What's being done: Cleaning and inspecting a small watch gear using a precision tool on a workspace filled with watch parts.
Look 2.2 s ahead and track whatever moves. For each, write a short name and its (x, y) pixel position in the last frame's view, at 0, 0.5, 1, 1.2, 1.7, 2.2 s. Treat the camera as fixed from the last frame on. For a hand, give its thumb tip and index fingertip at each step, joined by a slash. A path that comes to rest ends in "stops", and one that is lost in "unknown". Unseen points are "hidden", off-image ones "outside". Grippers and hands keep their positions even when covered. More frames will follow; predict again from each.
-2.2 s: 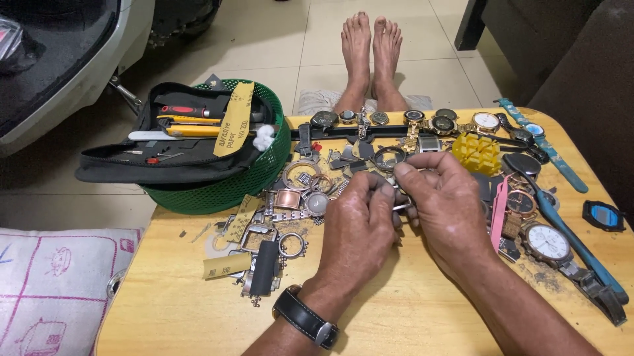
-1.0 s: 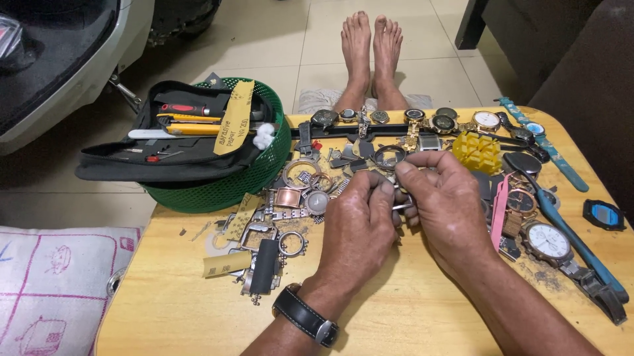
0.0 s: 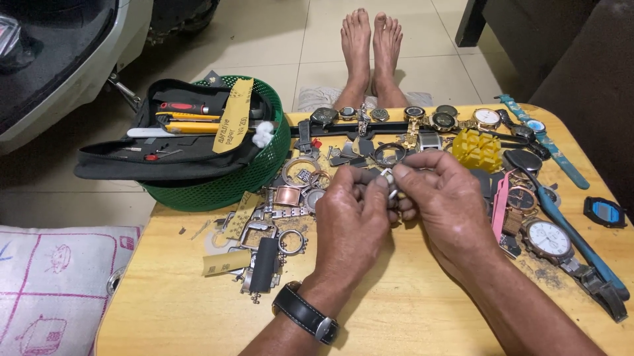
left hand: (377, 184)/(380, 181) (386, 191)/(395, 178) (371, 184)/(380, 165) (386, 189)/(397, 175) (372, 182)/(378, 174) (380, 187)/(385, 186)
right hand: (399, 169)/(407, 161) (408, 164)/(417, 157) (393, 177)/(403, 161) (407, 166)/(414, 157) (390, 181)/(401, 163) (400, 168)/(406, 161)

